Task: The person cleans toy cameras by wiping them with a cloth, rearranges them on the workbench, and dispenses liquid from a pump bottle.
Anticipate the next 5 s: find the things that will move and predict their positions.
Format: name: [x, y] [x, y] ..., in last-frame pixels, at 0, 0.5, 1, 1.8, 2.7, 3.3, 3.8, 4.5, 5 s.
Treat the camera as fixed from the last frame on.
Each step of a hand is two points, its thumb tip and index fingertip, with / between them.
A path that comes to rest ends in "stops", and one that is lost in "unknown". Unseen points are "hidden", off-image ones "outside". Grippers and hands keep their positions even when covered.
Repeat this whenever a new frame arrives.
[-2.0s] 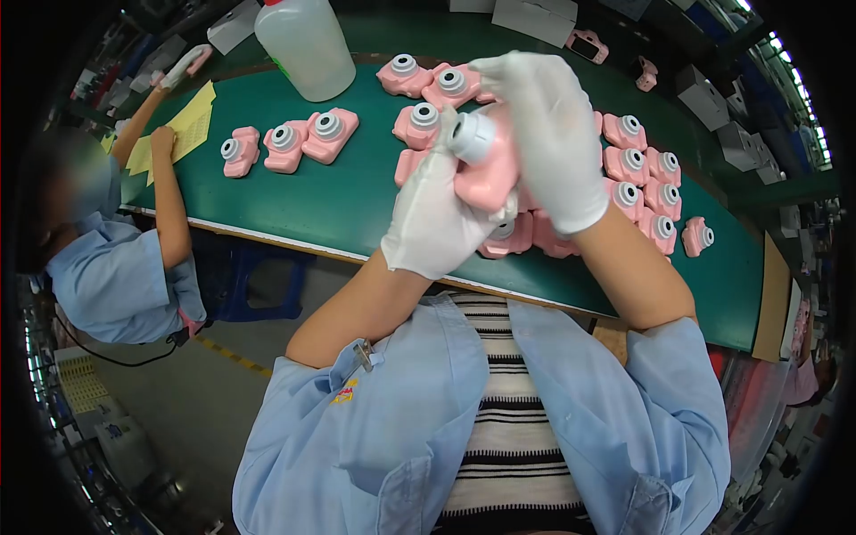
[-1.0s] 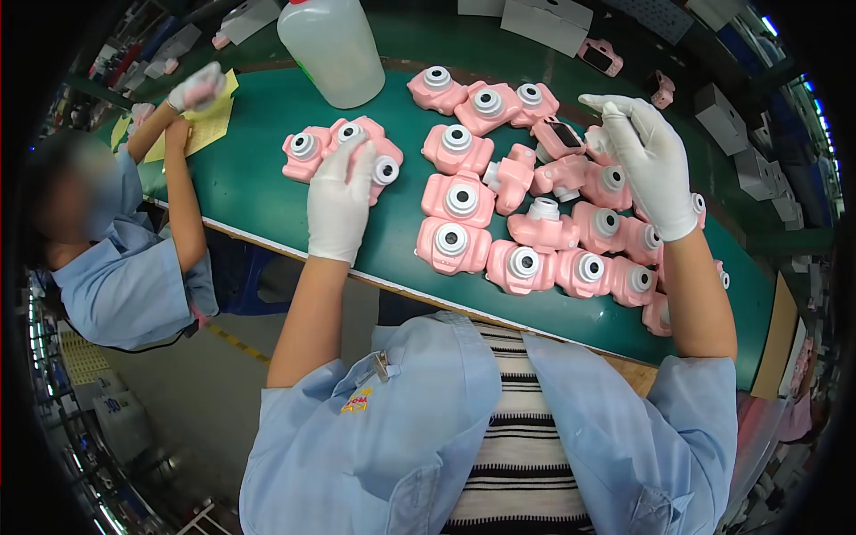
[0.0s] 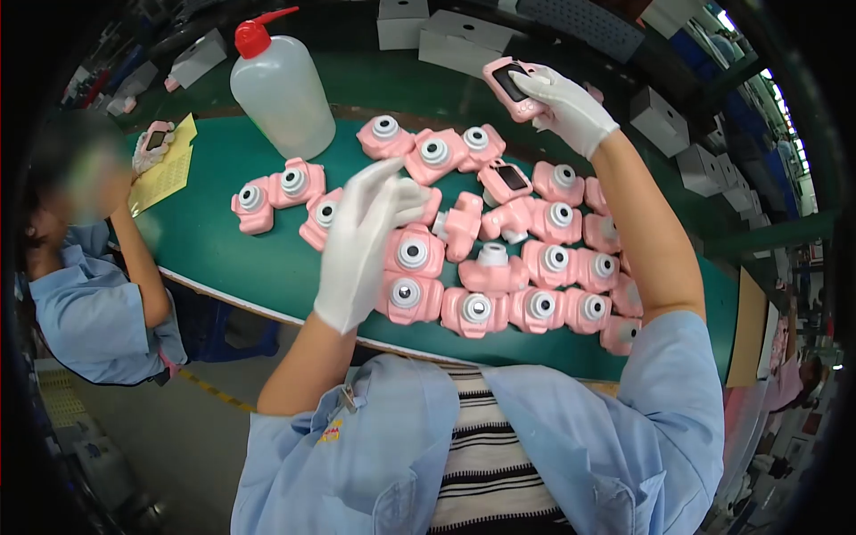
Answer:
pink toy camera: [516, 87] [426, 302] [413, 344] [261, 259] [282, 243] stops
pink toy camera: [593, 94] [593, 94] [593, 94] [593, 94] [518, 127] [409, 190] [417, 283] [399, 309] [153, 301]
white cleaning cloth: [546, 120] [471, 216] [440, 294] [556, 199] [491, 221] [425, 245] [424, 269] [422, 301] [517, 271]
left hand: [389, 187]/[399, 164] [390, 206]/[438, 189] [468, 281]/[452, 229] [280, 264]/[264, 257] [414, 240]/[410, 220] [459, 229]/[460, 178] [436, 273]/[450, 237] [474, 338]/[469, 287] [202, 260]/[179, 261]
right hand: [519, 76]/[510, 74] [464, 264]/[429, 220] [436, 313]/[422, 294] [574, 176]/[549, 160] [511, 58]/[520, 56] [418, 259]/[394, 220] [426, 265]/[395, 231] [441, 320]/[416, 275] [551, 257]/[527, 231]

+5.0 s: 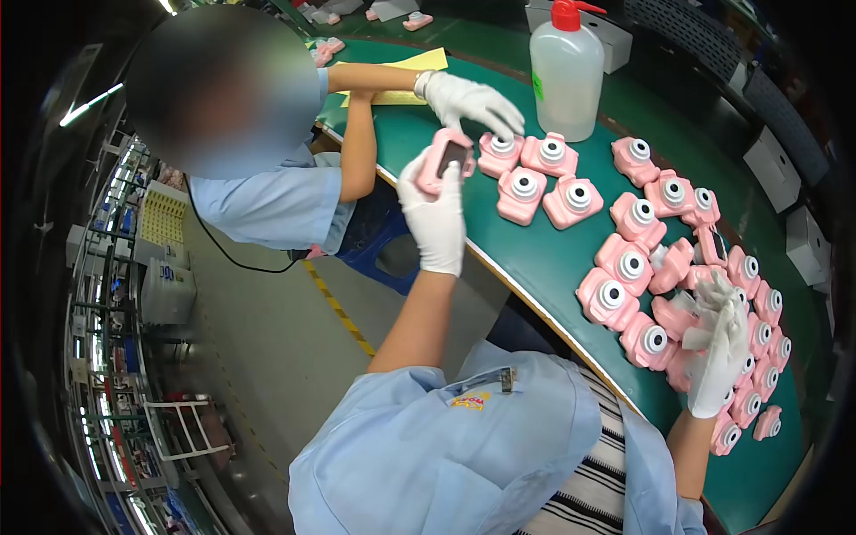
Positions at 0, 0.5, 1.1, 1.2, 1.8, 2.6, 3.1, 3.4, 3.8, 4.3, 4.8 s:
pink toy camera: [572, 202] [572, 202] [572, 202] [572, 202] [572, 202] [572, 202] [572, 202] [573, 203] [558, 208] [515, 174] [517, 156]
pink toy camera: [520, 194] [520, 194] [520, 194] [520, 194] [485, 145] [479, 111] stops
pink toy camera: [445, 160] [462, 162] [468, 106] stops
pink toy camera: [550, 155] [550, 155] [550, 155] [550, 155] [550, 155] [531, 171] [510, 154] [501, 146] stops
left hand: [459, 166]/[431, 155] [453, 180]/[456, 165] [493, 167]/[484, 149] [511, 181]/[503, 162] [505, 145]/[487, 122] [540, 174]/[530, 159] [537, 171]/[526, 140] [577, 221]/[576, 186] [563, 225]/[557, 194] [521, 186]/[505, 156] [620, 214]/[632, 190]
right hand: [728, 310]/[718, 283] [719, 308]/[714, 286] [719, 310]/[713, 289] [718, 310]/[712, 289] [719, 309]/[712, 288] [718, 309]/[710, 288] [720, 309]/[711, 288] [719, 312]/[710, 289] [719, 312]/[710, 291] [718, 311]/[710, 287] [705, 315]/[703, 294]

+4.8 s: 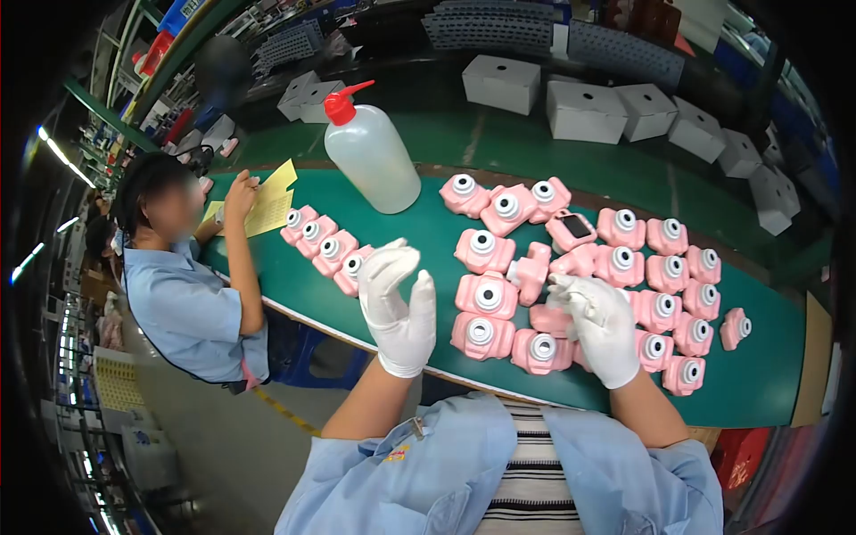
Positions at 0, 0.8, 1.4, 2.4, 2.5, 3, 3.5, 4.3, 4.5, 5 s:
white cleaning cloth: [566, 300] [559, 294] [555, 290] [549, 271] [559, 275] [564, 284] [608, 289] [577, 278] [564, 279] [559, 283]
right hand: [570, 305]/[560, 287] [562, 307]/[556, 300] [563, 295]/[548, 272] [558, 258]/[547, 248] [565, 259]/[553, 250] [577, 263]/[561, 256] [621, 266]/[604, 266] [583, 269]/[574, 259] [572, 277]/[562, 266] [568, 276]/[558, 266]

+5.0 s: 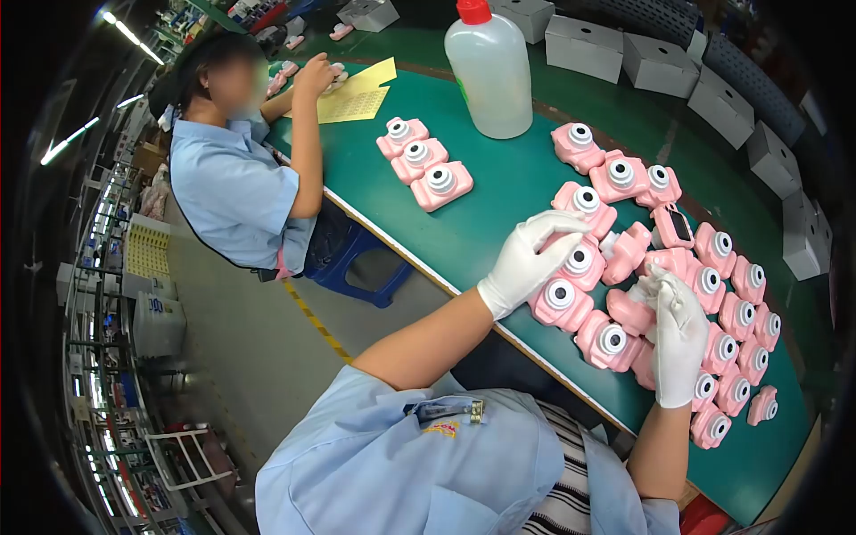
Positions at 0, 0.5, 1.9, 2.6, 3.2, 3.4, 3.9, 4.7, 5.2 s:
pink toy camera: [560, 302] [560, 302] [560, 302] [562, 309] [476, 225] [468, 204] [466, 167] [450, 173] [450, 173]
pink toy camera: [578, 261] [578, 261] [578, 261] [578, 261] [578, 261] [578, 261] [578, 261] [582, 264] [492, 191]
white cleaning cloth: [649, 292] [648, 289] [732, 310] [713, 393] [697, 377] [692, 374] [689, 373] [677, 370] [673, 369]
left hand: [573, 241]/[586, 233] [576, 242]/[585, 232] [510, 225]/[520, 208] [561, 332]/[576, 286] [496, 239]/[476, 207] [487, 218]/[465, 185] [487, 181]/[466, 145] [586, 293]/[595, 261] [505, 201]/[484, 174]
right hand: [662, 289]/[653, 272] [662, 290]/[654, 272] [771, 296]/[752, 269] [753, 392]/[745, 363] [729, 375]/[726, 342] [723, 370]/[724, 338] [725, 366]/[710, 339] [714, 357]/[689, 358] [710, 353]/[678, 360]

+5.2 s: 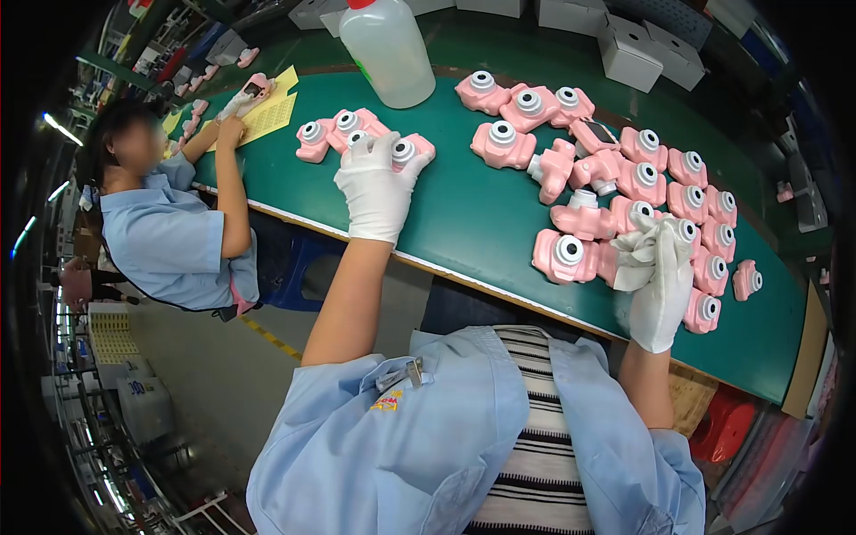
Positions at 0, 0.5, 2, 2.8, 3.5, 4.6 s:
pink toy camera: [503, 143] [509, 145] [468, 175] [424, 179] stops
white cleaning cloth: [638, 257] [642, 258] [638, 262] [657, 235] [618, 216] [577, 177]
left hand: [423, 157]/[397, 139] [503, 167]/[497, 136] [487, 195]/[469, 163] [574, 261]/[581, 221] [585, 180]/[601, 182] [547, 167]/[579, 157]
right hand: [668, 229]/[640, 247] [673, 236]/[645, 252] [664, 238]/[639, 254] [706, 215]/[657, 183] [676, 183]/[634, 163] [624, 168]/[582, 153]

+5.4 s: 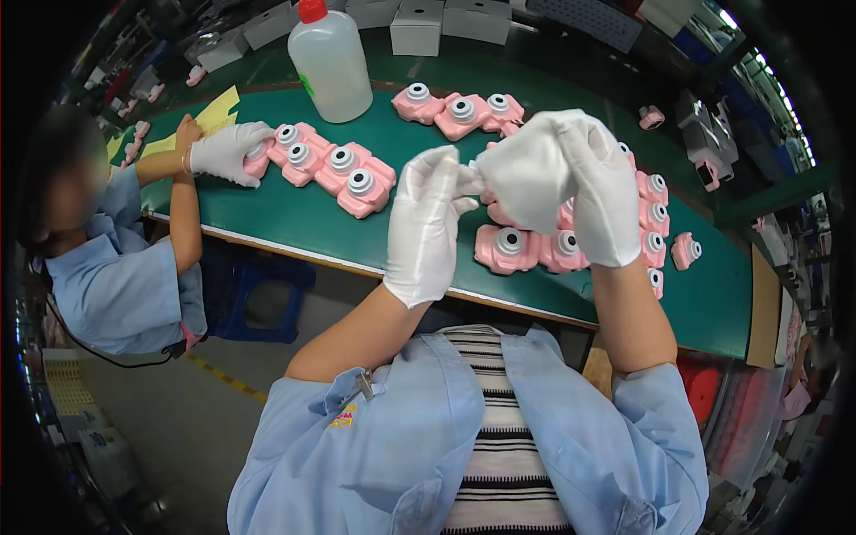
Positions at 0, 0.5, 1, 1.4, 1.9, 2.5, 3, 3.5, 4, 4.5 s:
white cleaning cloth: [528, 171] [478, 176] [425, 160] [413, 171] [411, 162] [474, 98] [398, 45] outside [381, 4] [399, 7]
left hand: [444, 165]/[452, 152] [372, 162]/[484, 130] [409, 171]/[420, 137] [378, 166]/[383, 159] [395, 131]/[408, 111] [348, 86]/[260, 68] [355, 78]/[268, 56] [364, 74]/[290, 49] [354, 72]/[302, 47] [353, 73]/[304, 50]
right hand: [565, 126]/[546, 121] [502, 101]/[470, 105] [463, 139]/[446, 139] [463, 129]/[441, 112] [441, 109]/[411, 119] [483, 60]/[464, 70] [399, 15]/[394, 29] outside outside outside

